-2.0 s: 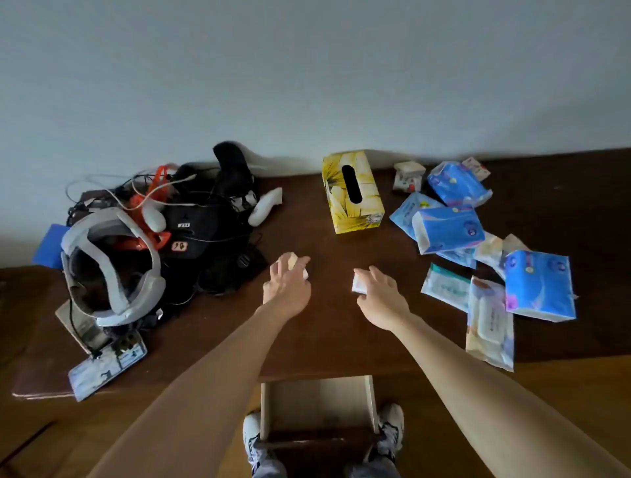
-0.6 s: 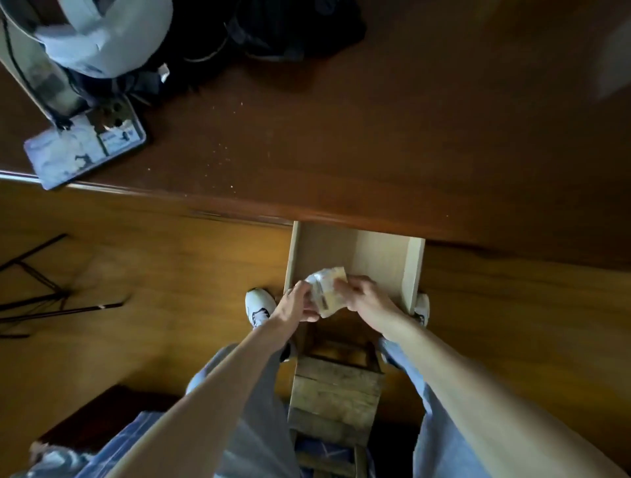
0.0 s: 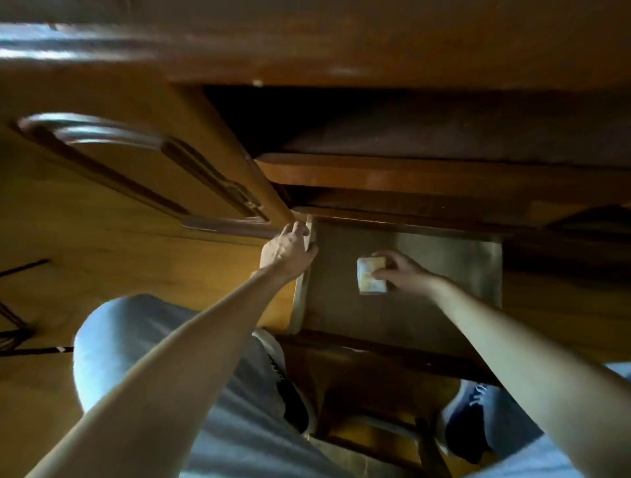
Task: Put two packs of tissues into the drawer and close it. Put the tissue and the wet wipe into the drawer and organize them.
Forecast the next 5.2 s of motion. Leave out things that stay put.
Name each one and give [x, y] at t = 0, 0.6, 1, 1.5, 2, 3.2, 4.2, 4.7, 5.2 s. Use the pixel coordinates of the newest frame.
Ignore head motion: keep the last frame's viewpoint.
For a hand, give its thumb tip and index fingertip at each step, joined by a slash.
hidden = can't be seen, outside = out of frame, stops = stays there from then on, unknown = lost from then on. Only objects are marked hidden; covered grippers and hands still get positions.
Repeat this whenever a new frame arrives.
small cream pocket tissue pack: [372, 275] [322, 305] [315, 317] stops
small cream pocket tissue pack: outside outside outside outside outside hidden outside outside [363, 217]
blue soft tissue pack: outside outside outside outside outside outside outside hidden [500, 285]
left hand: [316, 241]/[307, 235] [302, 291]/[299, 294] [303, 290]/[296, 293] [342, 276]/[337, 265] unknown
right hand: [373, 275]/[372, 255] [328, 303]/[334, 284] [324, 309]/[327, 302] [383, 287]/[387, 272] unknown

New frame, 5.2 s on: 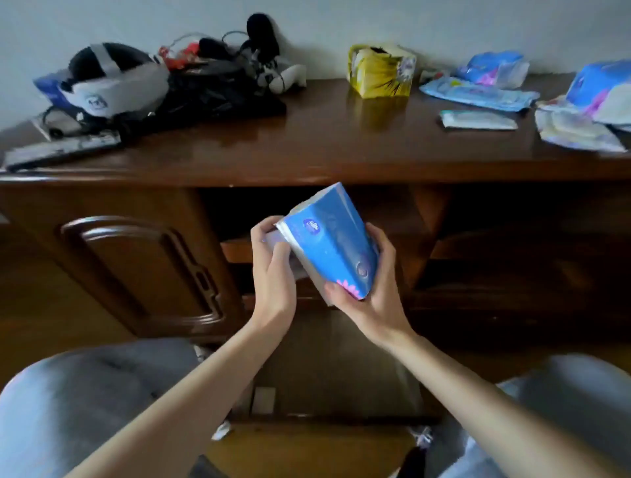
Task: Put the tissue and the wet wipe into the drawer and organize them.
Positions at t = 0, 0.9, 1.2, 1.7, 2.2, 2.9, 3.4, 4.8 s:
small cream pocket tissue pack: [281, 248] [240, 360] [249, 362] [252, 361] [259, 356] [255, 372] [260, 371] hidden
blue soft tissue pack: [330, 243] [297, 379] [294, 389] [291, 390] stops
left hand: [284, 244]/[282, 225] [232, 357]/[233, 354] [249, 366]/[246, 353] [250, 359]/[245, 347] [258, 351]/[252, 341] [237, 372]/[240, 377] [242, 370]/[244, 377] [359, 91]/[367, 91]
right hand: [327, 284]/[364, 233] [297, 376]/[310, 355] [294, 385]/[306, 362] [294, 387]/[310, 366] [270, 356]/[266, 345] [272, 363]/[274, 362] [272, 367]/[277, 360] [433, 120]/[424, 125]

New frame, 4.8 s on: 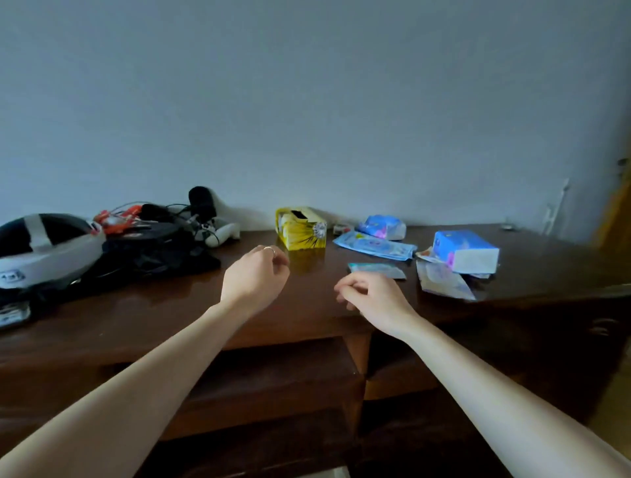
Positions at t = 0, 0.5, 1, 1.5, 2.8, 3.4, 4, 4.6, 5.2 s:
white and teal wet wipe packet: [377, 270] [339, 268] [324, 272] [288, 422] outside outside outside outside outside
cream and orange wet wipe pack: [444, 280] [444, 280] [393, 277] [334, 392] outside outside outside outside outside
left hand: [280, 266]/[287, 265] [354, 278]/[345, 259] [345, 280]/[333, 267] [292, 383]/[272, 359] outside outside outside outside outside
right hand: [340, 288]/[334, 292] [375, 268]/[363, 254] [386, 288]/[397, 261] [315, 407]/[351, 363] outside outside outside outside outside

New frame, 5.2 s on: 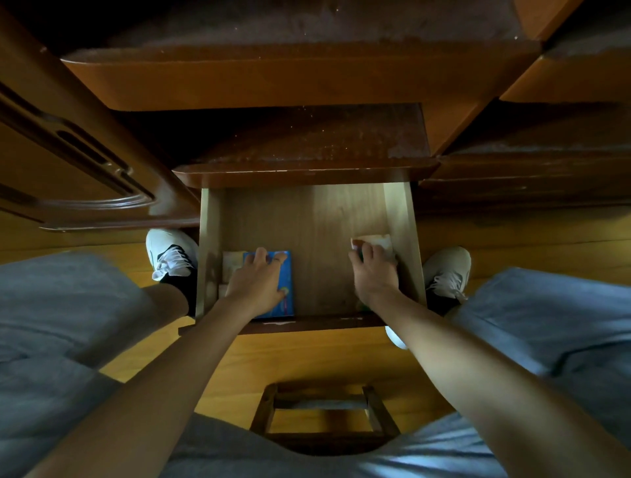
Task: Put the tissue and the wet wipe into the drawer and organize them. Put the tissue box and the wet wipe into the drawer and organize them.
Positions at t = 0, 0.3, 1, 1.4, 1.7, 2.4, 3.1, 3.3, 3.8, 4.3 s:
white and teal wet wipe packet: [371, 286] [390, 292] stops
left hand: [288, 289]/[283, 249] [287, 286]/[284, 249] [313, 272]/[308, 235] outside unknown
right hand: [361, 279]/[355, 243] [353, 289]/[355, 241] [360, 274]/[366, 234] [563, 56]/[548, 43] unknown

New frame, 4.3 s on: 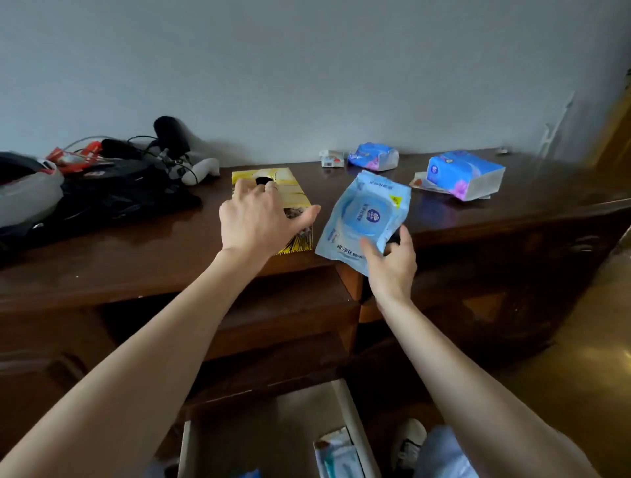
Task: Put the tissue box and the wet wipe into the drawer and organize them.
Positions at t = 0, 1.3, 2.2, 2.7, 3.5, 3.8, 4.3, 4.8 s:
white and teal wet wipe packet: [343, 463] [343, 463] [343, 463] [343, 463] [337, 475] [337, 477] [340, 458] [314, 451]
cream and orange wet wipe pack: [333, 443] [333, 443] hidden hidden [332, 444] [332, 446] [323, 443] [294, 449]
yellow floral tissue box: [272, 208] [278, 445] [292, 467] [290, 474] stops
light blue wet wipe pack: [365, 221] [344, 389] [355, 419] [340, 417] [251, 463] [264, 459] [279, 462] [268, 468]
left hand: [318, 206]/[268, 203] outside outside [304, 472]/outside outside/[243, 477] [260, 474]/[253, 472] [262, 472]/[263, 472] outside/[260, 477]
right hand: [363, 237]/[398, 225] [340, 419]/[350, 426] [351, 439]/[355, 434] [341, 444]/[348, 429] [334, 468]/[346, 469] [334, 471]/[350, 466] [337, 442]/[346, 435] [314, 440]/[316, 427]

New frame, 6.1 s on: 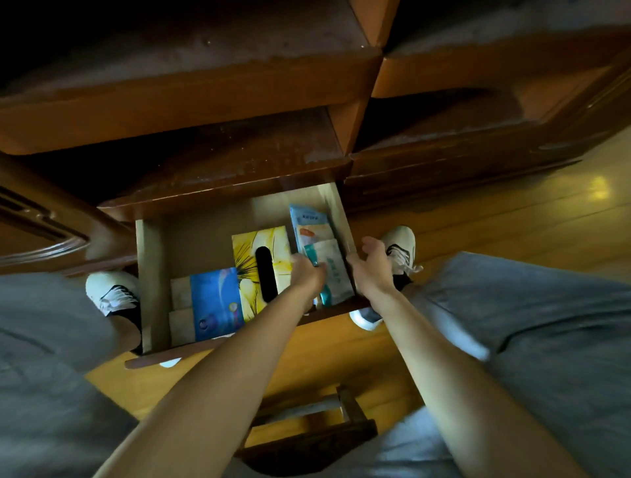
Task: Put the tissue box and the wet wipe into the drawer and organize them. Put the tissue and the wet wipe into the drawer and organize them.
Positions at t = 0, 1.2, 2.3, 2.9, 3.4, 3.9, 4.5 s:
left hand: [322, 263]/[311, 261] [268, 296]/[272, 253] [274, 290]/[271, 256] [266, 286]/[274, 253] [263, 204]/[272, 180] unknown
right hand: [350, 252]/[367, 237] [314, 279]/[306, 252] [313, 267]/[304, 244] [322, 276]/[306, 250] [328, 221]/[319, 200] outside outside

